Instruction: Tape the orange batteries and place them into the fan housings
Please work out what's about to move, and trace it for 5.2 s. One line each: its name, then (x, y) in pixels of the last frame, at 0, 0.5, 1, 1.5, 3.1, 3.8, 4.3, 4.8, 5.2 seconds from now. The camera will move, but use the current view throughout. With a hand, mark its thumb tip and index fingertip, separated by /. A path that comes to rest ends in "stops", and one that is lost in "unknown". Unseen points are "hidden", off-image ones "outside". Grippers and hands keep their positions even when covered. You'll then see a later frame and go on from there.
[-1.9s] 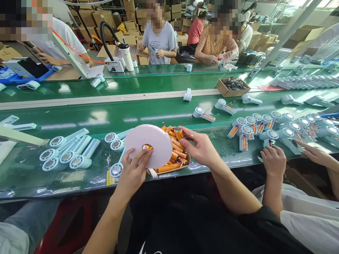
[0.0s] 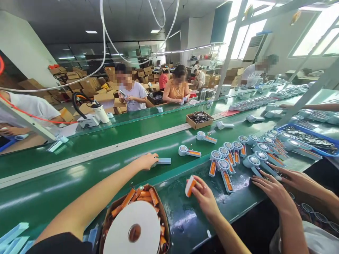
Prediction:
white tape roll: (133, 231) (133, 231) (133, 231) (133, 231) outside outside outside outside outside
orange battery: (190, 186) (171, 156) (172, 158) (170, 161) (183, 161) stops
orange battery: hidden hidden hidden hidden (125, 227) (130, 225) (131, 225) (130, 226) (146, 218)
light blue fan housing: (160, 162) (165, 164) (166, 164) (162, 162) (177, 160) stops
left hand: (152, 170)/(158, 164) (164, 165)/(164, 161) (169, 163)/(168, 161) (171, 158)/(169, 155) outside outside outside outside outside
right hand: (192, 187)/(190, 177) (170, 160)/(167, 154) (172, 161)/(168, 155) (169, 167)/(167, 161) (124, 240)/(128, 233) (126, 244)/(124, 220) (133, 235)/(130, 237) (123, 251)/(131, 239) (142, 239)/(143, 214)

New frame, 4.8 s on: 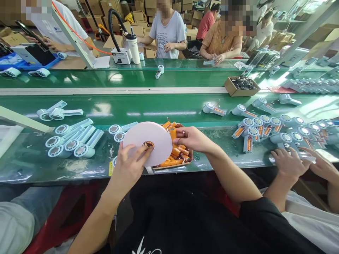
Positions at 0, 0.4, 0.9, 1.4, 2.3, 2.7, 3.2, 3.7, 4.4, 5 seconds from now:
white tape roll: (148, 144) (157, 149) (167, 153) (161, 144) (161, 144) (161, 144) (161, 144) (157, 146) (148, 151) (149, 152)
orange battery: (173, 134) (181, 136) (203, 124) (242, 138) (167, 112) (166, 112) (173, 112) (180, 112) (199, 108) (199, 108)
orange battery: hidden hidden hidden hidden hidden hidden hidden hidden (178, 145) (178, 154)
light blue fan housing: (121, 128) (121, 128) (121, 128) (126, 128) (163, 113) (165, 114) (168, 114) (174, 109) (193, 105) (193, 105)
left hand: (139, 160)/(153, 146) (151, 164)/(162, 152) (172, 170)/(173, 156) (124, 129)/(124, 131) (166, 111)/(163, 111) (168, 111)/(166, 110) (172, 109)/(170, 107) (150, 166)/(158, 148) (150, 171)/(150, 152) (150, 172)/(150, 155)
right hand: (169, 144)/(172, 142) (179, 145)/(177, 135) (211, 123)/(213, 122) (238, 140)/(244, 139) (168, 115)/(164, 112) (165, 117)/(164, 116) (167, 117)/(167, 116) (177, 120)/(174, 114) (169, 152)/(169, 143) (169, 160)/(170, 153)

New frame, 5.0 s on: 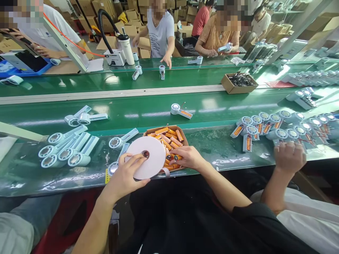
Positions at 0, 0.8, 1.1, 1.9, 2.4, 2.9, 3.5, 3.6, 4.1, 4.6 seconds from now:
white tape roll: (146, 157) (143, 160) (145, 160) (160, 149) (157, 151) stops
orange battery: (176, 157) (179, 151) (172, 156) (208, 118) (218, 114) (166, 109) (166, 118) (166, 117) (172, 116) (177, 116)
light blue fan housing: (122, 139) (122, 139) (122, 139) (122, 139) (140, 120) (161, 116) (163, 117) (163, 115) (168, 115) (171, 114)
left hand: (147, 177)/(147, 159) (147, 179)/(146, 165) (147, 178)/(149, 164) (159, 159)/(155, 145) (138, 126)/(139, 128) (162, 114)/(163, 115) (169, 112)/(166, 112) (169, 112)/(167, 112) (172, 111)/(169, 111) (155, 174)/(158, 153)
right hand: (167, 164)/(168, 156) (175, 157)/(170, 142) (169, 162)/(166, 146) (216, 113)/(220, 111) (220, 114)/(229, 112) (167, 115)/(166, 110) (164, 121)/(165, 119) (164, 120)/(165, 119) (170, 118)/(170, 116) (182, 152)/(184, 154)

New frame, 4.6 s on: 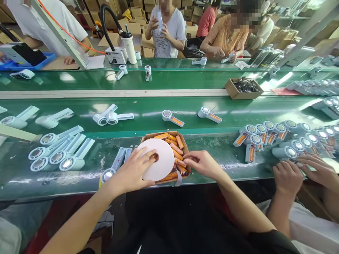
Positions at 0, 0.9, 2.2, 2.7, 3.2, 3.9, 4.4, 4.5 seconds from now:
white tape roll: (155, 159) (109, 156) (143, 158) (154, 156) (157, 154) stops
orange battery: (181, 163) (178, 164) (172, 161) (236, 123) (185, 155) (182, 164) (191, 173) (193, 173)
left hand: (153, 182)/(157, 160) (130, 175)/(114, 159) (141, 176)/(147, 162) (167, 178)/(158, 157) (177, 162)/(183, 160) (179, 174)/(181, 175) (187, 186)/(191, 194) (188, 193)/(192, 196)
right hand: (182, 160)/(184, 162) (174, 174)/(169, 162) (166, 169)/(166, 154) (237, 123)/(235, 121) (187, 156)/(191, 140) (182, 166)/(182, 144) (197, 160)/(187, 151) (201, 156)/(190, 152)

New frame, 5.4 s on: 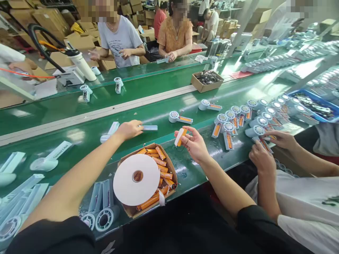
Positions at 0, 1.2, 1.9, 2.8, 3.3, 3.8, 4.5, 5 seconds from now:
white tape roll: (137, 179) (137, 179) (131, 181) (100, 191) (111, 195) (130, 188) (129, 183) (128, 185)
orange battery: (181, 137) (157, 131) (165, 133) hidden hidden hidden hidden hidden
orange battery: hidden hidden hidden (142, 225) (144, 196) (155, 196) (216, 117) (186, 138)
light blue fan housing: (144, 128) (151, 129) (173, 126) stops
light blue fan housing: (110, 132) (110, 132) (110, 132) (110, 132) (110, 132) (110, 132) (110, 132) (143, 122)
left hand: (147, 131)/(146, 128) (155, 123)/(157, 125) (138, 202)/(134, 180) (111, 208)/(100, 197) (119, 210)/(115, 197) (121, 207)/(140, 193) (146, 200)/(141, 179) (144, 129)/(141, 125)
right hand: (180, 138)/(182, 129) (158, 136)/(158, 132) (153, 197)/(159, 199) (159, 204)/(154, 199) (157, 182)/(156, 170) (160, 185)/(156, 166) (216, 120)/(219, 117) (187, 135)/(189, 128)

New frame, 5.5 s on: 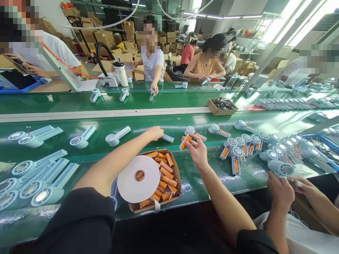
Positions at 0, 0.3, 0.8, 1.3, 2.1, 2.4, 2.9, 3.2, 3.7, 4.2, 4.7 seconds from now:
white tape roll: (139, 178) (139, 178) (139, 178) (140, 179) (95, 184) (107, 185) (125, 175) (127, 175) (126, 173) (148, 177) (149, 179)
orange battery: (186, 142) (173, 133) (167, 138) (172, 138) (170, 164) stops
orange battery: hidden hidden hidden hidden hidden (145, 171) (157, 177) (161, 172) (152, 172) (229, 129) (214, 155)
light blue fan housing: (165, 137) (165, 138) (164, 136) (167, 136) (164, 160) stops
light blue fan housing: (117, 136) (117, 136) (117, 136) (117, 136) (117, 136) (117, 136) (117, 136) (117, 136) (117, 136) (117, 136) (146, 132)
left hand: (162, 142)/(161, 140) (166, 138)/(164, 136) (171, 136)/(170, 134) (149, 188)/(153, 170) (110, 191)/(91, 178) (120, 197)/(103, 182) (122, 201)/(123, 184) (122, 201)/(126, 182) (121, 199)/(128, 183) (154, 209)/(151, 182) (147, 139)/(147, 131)
right hand: (184, 143)/(188, 137) (172, 135)/(170, 131) (168, 142)/(168, 139) (171, 139)/(169, 138) (141, 240)/(143, 243) (151, 178)/(145, 182) (157, 178)/(153, 174) (156, 178)/(157, 169) (149, 187)/(148, 172) (223, 132)/(228, 132) (213, 158)/(218, 151)

